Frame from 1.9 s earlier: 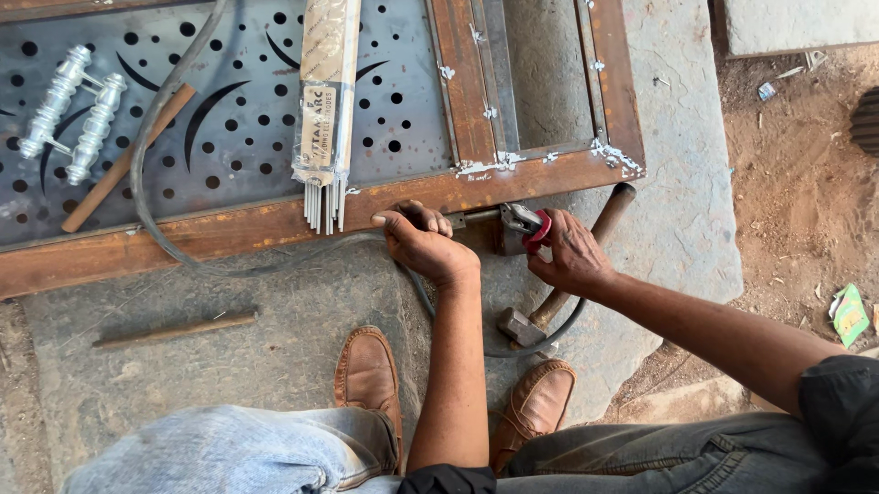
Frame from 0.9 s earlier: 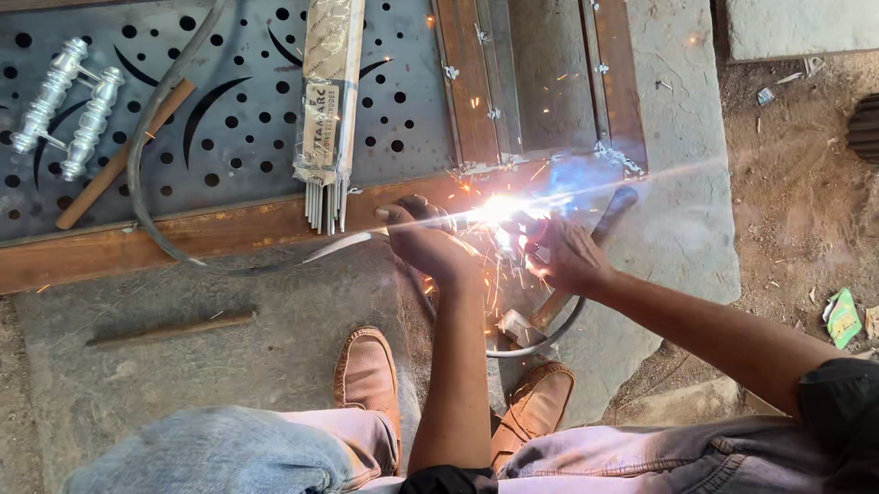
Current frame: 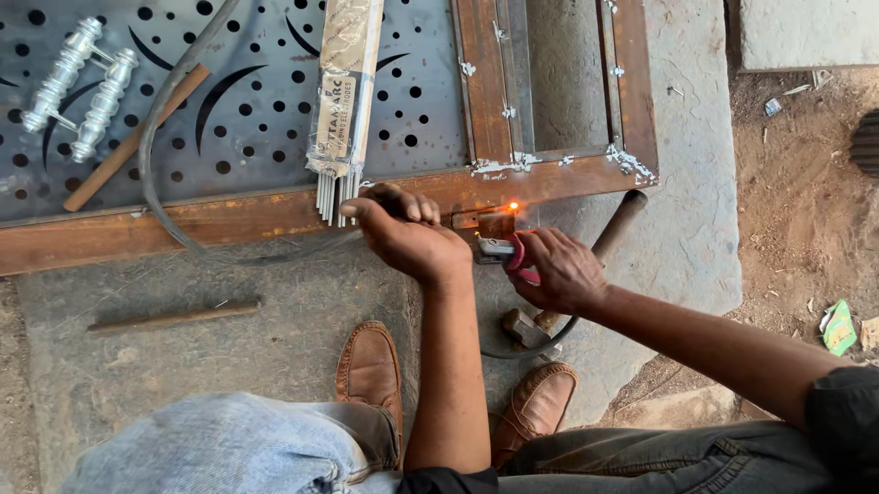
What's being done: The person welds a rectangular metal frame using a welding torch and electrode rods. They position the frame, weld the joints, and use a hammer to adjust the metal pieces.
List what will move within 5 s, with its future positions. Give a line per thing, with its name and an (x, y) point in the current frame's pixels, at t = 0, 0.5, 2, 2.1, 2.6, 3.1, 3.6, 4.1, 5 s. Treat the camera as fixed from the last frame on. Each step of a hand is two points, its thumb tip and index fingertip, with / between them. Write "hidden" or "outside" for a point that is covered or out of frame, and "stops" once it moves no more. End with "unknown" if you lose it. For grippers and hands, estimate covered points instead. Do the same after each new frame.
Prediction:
red electrode holder with cable: (511, 254) (505, 240) (536, 209) (559, 203) (569, 271) (504, 248) (523, 236) (540, 208) (636, 158)
long grey welding electrode rod: hidden hidden hidden hidden hidden hidden (318, 270) (306, 257) (559, 72)
left hand: (338, 213)/(393, 196) (314, 217)/(371, 200) (328, 181)/(390, 171) (406, 86)/(460, 82) (458, 165)/(418, 151) (366, 200)/(343, 187) (309, 322)/(303, 317) (312, 295)/(319, 283) (443, 71)/(445, 66)
right hand: (515, 274)/(519, 237) (509, 266)/(515, 220) (524, 248)/(538, 182) (540, 249)/(573, 163) (572, 266)/(548, 272) (502, 249)/(494, 247) (510, 246)/(510, 237) (529, 231)/(519, 202) (633, 141)/(613, 142)

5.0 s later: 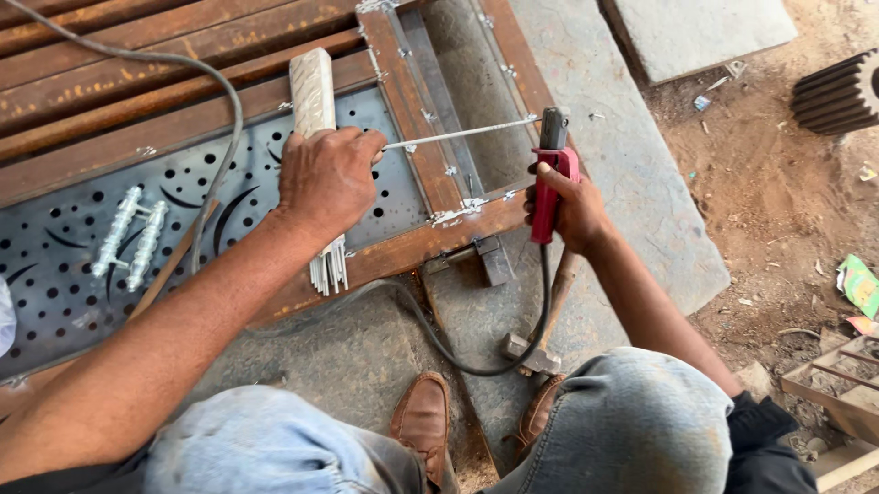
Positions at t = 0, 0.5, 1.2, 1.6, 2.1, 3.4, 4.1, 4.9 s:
red electrode holder with cable: (552, 178) (548, 192) (543, 191) (537, 191) (538, 192) (573, 244) (667, 410) (679, 388)
long grey welding electrode rod: (457, 134) (455, 146) (445, 145) (440, 154) (440, 155) (479, 192) (584, 306) (587, 301)
left hand: (372, 157)/(374, 153) (375, 154)/(359, 159) (361, 156)/(353, 163) (366, 164)/(355, 168) (363, 167)/(353, 172) (406, 182)/(394, 160) (396, 124)/(391, 107) (301, 116)/(292, 101)
right hand: (541, 166)/(533, 171) (547, 179)/(529, 186) (522, 193)/(530, 199) (518, 193)/(528, 199) (517, 198)/(528, 202) (553, 246)/(554, 221) (650, 392)/(658, 385) (664, 370)/(669, 359)

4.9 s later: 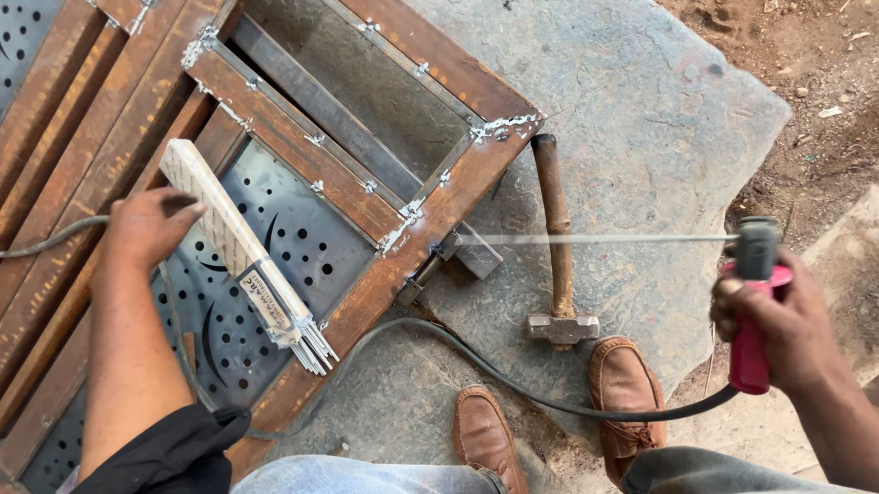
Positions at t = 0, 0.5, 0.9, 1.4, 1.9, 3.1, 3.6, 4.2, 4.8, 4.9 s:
red electrode holder with cable: (753, 302) (710, 312) (723, 315) (723, 327) (713, 320) stops
long grey welding electrode rod: (597, 239) (579, 241) (591, 239) (593, 248) (590, 253) (588, 257) (590, 259) (584, 255) (597, 257) (593, 256)
left hand: (204, 211)/(190, 199) (254, 184)/(245, 173) (292, 199)/(285, 188) (443, 423)/(442, 411) (436, 422)/(428, 413) (437, 417)/(432, 404) stops
right hand: (722, 290)/(729, 265) (694, 295)/(703, 273) (695, 304)/(706, 272) (697, 314)/(711, 284) (682, 323)/(705, 287) (685, 329)/(712, 290) (680, 330)/(703, 294) stops

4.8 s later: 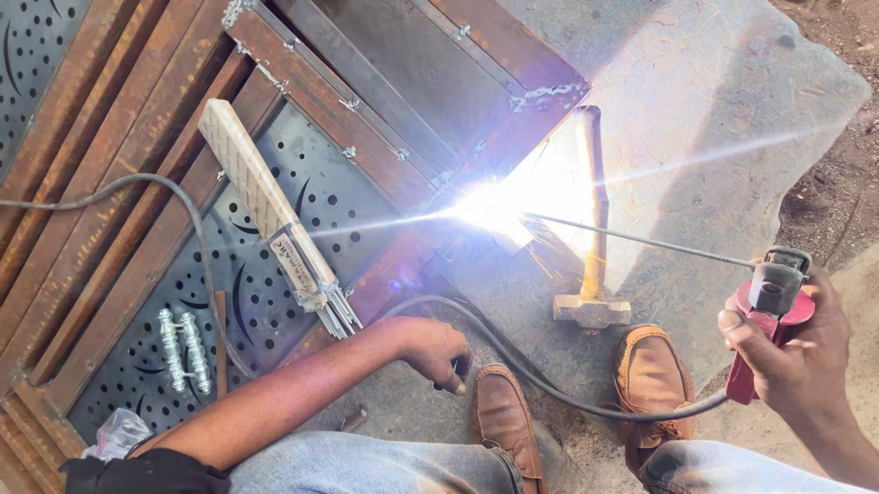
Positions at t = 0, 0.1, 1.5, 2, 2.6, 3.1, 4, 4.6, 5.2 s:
long grey welding electrode rod: (636, 239) (632, 238) (624, 236) (625, 232) (628, 234) (632, 228) (619, 234) (623, 236) (635, 230)
right hand: (727, 318)/(758, 280) (724, 318)/(755, 285) (722, 316)/(751, 283) (735, 312)/(758, 282) (730, 314)/(749, 279) (745, 313)/(771, 282) (723, 312)/(745, 277) (722, 315)/(748, 289) (738, 319)/(778, 266)

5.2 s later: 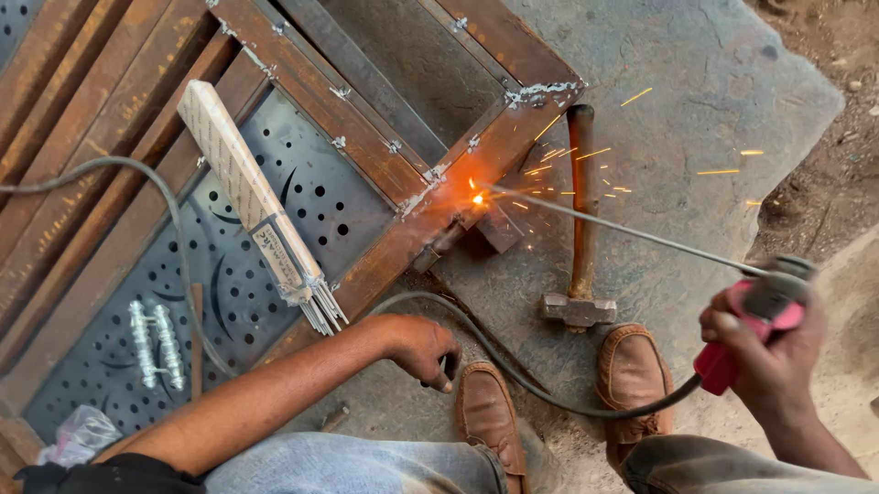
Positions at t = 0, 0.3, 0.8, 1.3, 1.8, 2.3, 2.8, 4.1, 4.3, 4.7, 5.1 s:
red electrode holder with cable: (758, 316) (770, 291) (552, 216) (539, 416) (540, 429) (533, 419) stops
long grey welding electrode rod: (625, 229) (592, 211) (382, 201) (471, 283) (495, 302) (489, 299) (488, 309) stops
left hand: (444, 392)/(442, 375) (433, 363)/(419, 355) (407, 363)/(410, 356) (327, 85)/(319, 76) (381, 261)/(380, 255) (303, 213)/(310, 200) (299, 221)/(272, 196) stops
right hand: (722, 318)/(760, 267) (737, 338)/(762, 201) (526, 285)/(504, 99) (497, 418)/(557, 343) (513, 432)/(551, 373) (510, 423)/(543, 365) stops

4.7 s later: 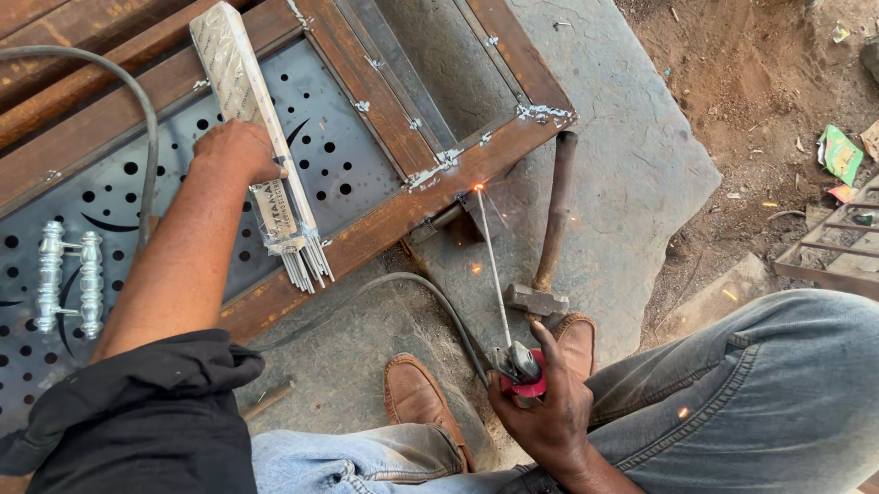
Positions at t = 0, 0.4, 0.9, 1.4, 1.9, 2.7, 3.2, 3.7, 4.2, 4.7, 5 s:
red electrode holder with cable: (519, 370) (519, 370) (517, 369) (514, 370) (512, 370) (507, 370) (501, 373) (496, 373) (501, 370) stops
long grey welding electrode rod: (494, 269) (493, 271) (491, 273) (490, 275) (487, 274) (484, 274) stops
right hand: (493, 376)/(540, 322) (491, 377)/(539, 321) (490, 376)/(534, 322) (488, 377)/(530, 321) (486, 377)/(530, 319) (483, 378)/(526, 319) (482, 382)/(514, 321) (479, 381)/(509, 322) (478, 381)/(515, 320) stops

